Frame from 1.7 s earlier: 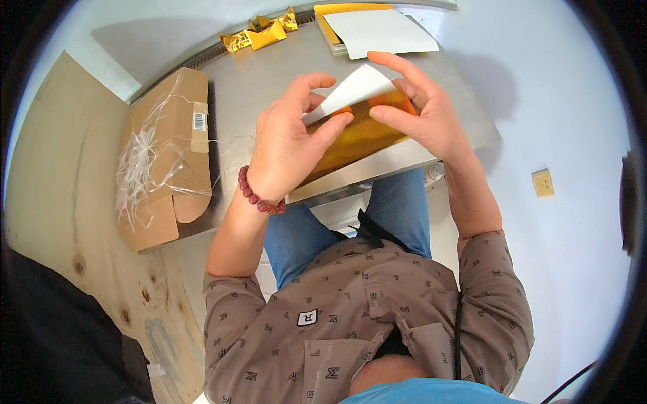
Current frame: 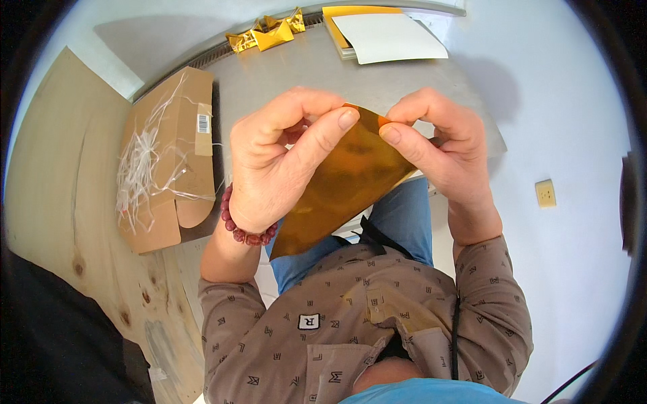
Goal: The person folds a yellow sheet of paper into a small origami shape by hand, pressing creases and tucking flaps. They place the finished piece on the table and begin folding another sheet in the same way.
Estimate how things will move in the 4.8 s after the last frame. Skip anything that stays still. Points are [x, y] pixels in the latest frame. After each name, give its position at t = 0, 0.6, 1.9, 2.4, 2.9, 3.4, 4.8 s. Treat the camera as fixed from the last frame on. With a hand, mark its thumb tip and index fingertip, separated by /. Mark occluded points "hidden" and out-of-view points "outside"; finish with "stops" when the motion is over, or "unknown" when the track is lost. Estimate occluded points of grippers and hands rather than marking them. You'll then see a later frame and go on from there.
gold foil paper sheet: [346, 180] [347, 178] [351, 182] [345, 169] [359, 166] [359, 156] [352, 191]
left hand: [347, 119]/[348, 111] [348, 118]/[348, 112] [351, 118]/[350, 112] [308, 92]/[307, 93] [305, 93]/[306, 98] [309, 97]/[309, 100] [353, 130]/[353, 122]
right hand: [382, 132]/[387, 130] [383, 127]/[390, 128] [383, 130]/[388, 132] [386, 110]/[384, 109] [396, 90]/[397, 97] [415, 86]/[408, 96] [378, 124]/[381, 115]

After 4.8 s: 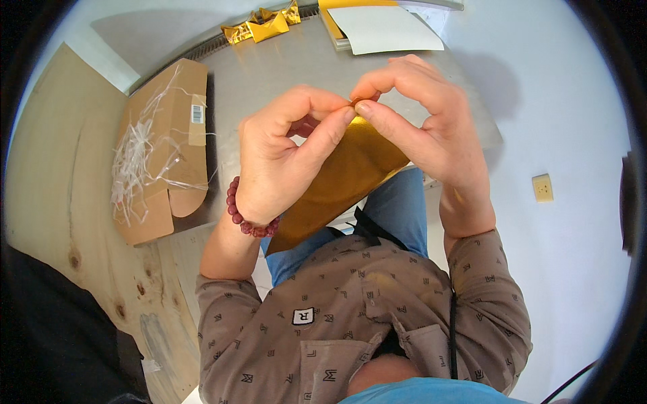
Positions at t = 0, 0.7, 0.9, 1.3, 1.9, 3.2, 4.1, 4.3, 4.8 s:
gold foil paper sheet: [342, 177] [344, 141] [344, 134] [339, 127] [339, 125] [341, 140] stops
left hand: [343, 115]/[343, 107] [306, 139]/[307, 132] [291, 138]/[292, 133] [259, 141]/[256, 132] [246, 132]/[242, 125] [283, 139]/[278, 143] [295, 137]/[313, 132] [295, 137]/[313, 132] [329, 128]/[316, 130]
right hand: [368, 108]/[371, 100] [406, 79]/[406, 72] [424, 69]/[423, 63] [456, 65]/[449, 57] [467, 65]/[461, 58] [390, 99]/[392, 98] [386, 110]/[385, 102] [383, 111]/[384, 103] [382, 113]/[383, 109]

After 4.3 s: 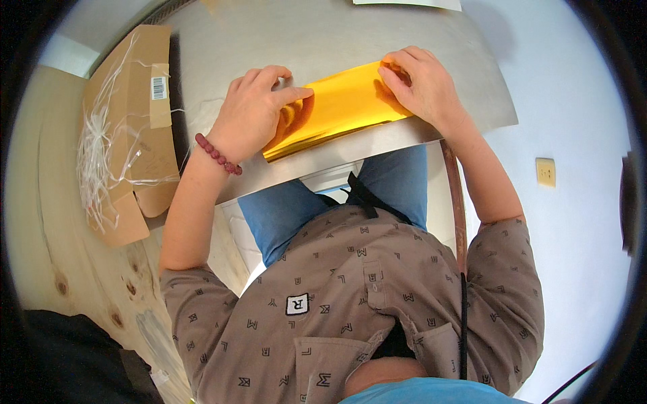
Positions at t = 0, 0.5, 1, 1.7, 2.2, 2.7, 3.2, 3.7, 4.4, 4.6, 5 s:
left hand: [279, 102]/[301, 95] [322, 92]/[305, 92] [341, 88]/[318, 84] [350, 126]/[315, 96] [344, 136]/[312, 91] [341, 136]/[312, 90] [342, 137]/[309, 91] [341, 136]/[309, 93] [343, 133]/[316, 91] [342, 132]/[314, 89] [312, 148]/[309, 88]
right hand: [389, 72]/[390, 63] [386, 74]/[387, 69] [370, 80]/[387, 76] [363, 106]/[391, 68] [370, 116]/[389, 68] [389, 114]/[384, 63] [410, 108]/[383, 67] [425, 99]/[391, 70] [331, 91]/[332, 55] [347, 99]/[353, 53] [345, 115]/[353, 54]

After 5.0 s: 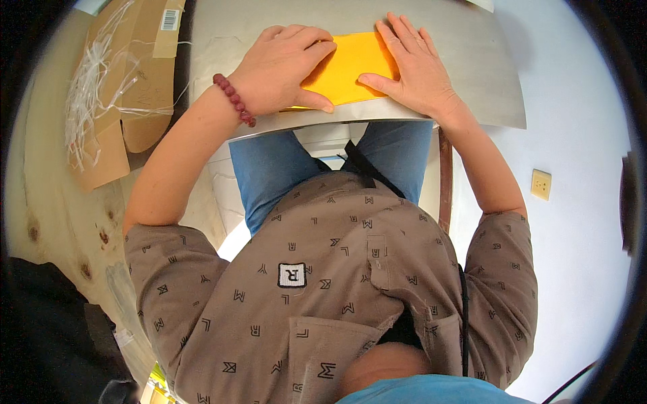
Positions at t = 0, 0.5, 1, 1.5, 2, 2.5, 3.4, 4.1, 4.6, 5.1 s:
gold foil paper sheet: [342, 69] [336, 73] [343, 71] [343, 80] [337, 80] [359, 71] [361, 68] [356, 66] [359, 65] [363, 51]
left hand: [320, 104]/[330, 43] [290, 117]/[274, 32] [354, 108]/[368, 75] [313, 124]/[320, 80] [299, 116]/[306, 73] [292, 110]/[297, 69] [289, 108]/[294, 67] [298, 108]/[296, 64] [304, 135]/[294, 81] [291, 111]/[288, 60]
right hand: [360, 79]/[380, 22] [360, 92]/[383, 24] [367, 92]/[385, 25] [369, 106]/[387, 29] [371, 98]/[387, 27] [317, 174]/[322, 106] [308, 171]/[311, 111] [383, 117]/[393, 75] [328, 129]/[326, 113] [349, 77]/[349, 70]

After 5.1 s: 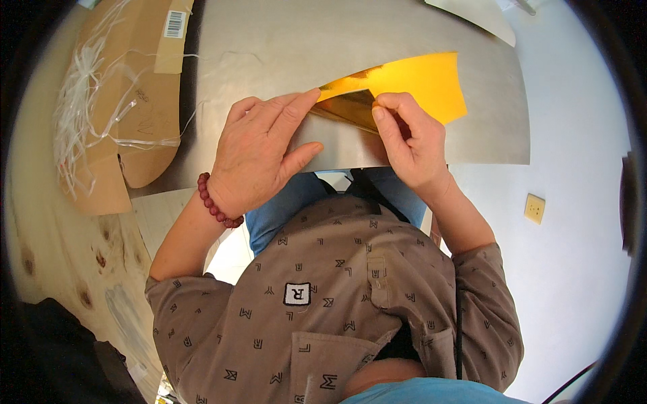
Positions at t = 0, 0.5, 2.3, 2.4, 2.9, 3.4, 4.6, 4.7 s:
left hand: [313, 148]/[315, 91] [322, 159]/[336, 113] [327, 190]/[333, 117] [328, 190]/[331, 116] unknown
right hand: [377, 116]/[377, 108] [375, 100]/[377, 83] [376, 99]/[372, 87] [376, 100]/[372, 87] [377, 101]/[370, 86] [374, 98]/[369, 84] [313, 135]/[322, 99] [307, 137]/[317, 100]

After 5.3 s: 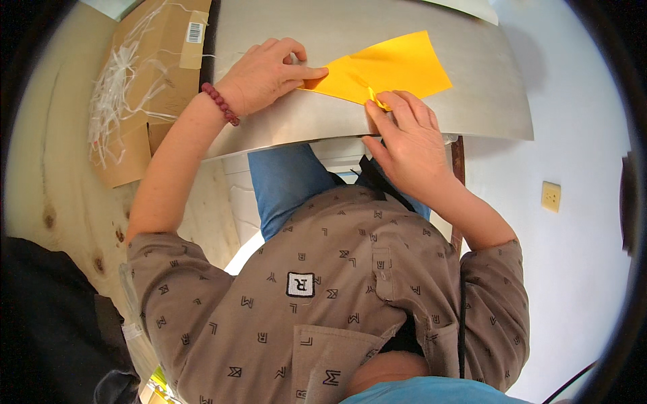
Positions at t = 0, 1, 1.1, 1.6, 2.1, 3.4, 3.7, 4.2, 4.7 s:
gold foil paper sheet: [378, 73] [375, 72] [374, 73] [375, 72] [376, 50] [392, 76] [390, 78] [391, 84] [385, 90]
left hand: [297, 79]/[323, 72] [369, 158]/[356, 101] [358, 156]/[345, 99] [315, 133]/[302, 86] [345, 146]/[347, 111] [373, 70]/[379, 53] [350, 100]/[359, 66] [350, 118]/[359, 82] [346, 135]/[349, 111]
right hand: [370, 142]/[374, 107] [380, 145]/[378, 106] [381, 146]/[379, 106] [383, 146]/[380, 107] [412, 94]/[409, 73] [380, 87]/[391, 57] [374, 95]/[390, 58] [379, 114]/[377, 77] [380, 133]/[380, 106]

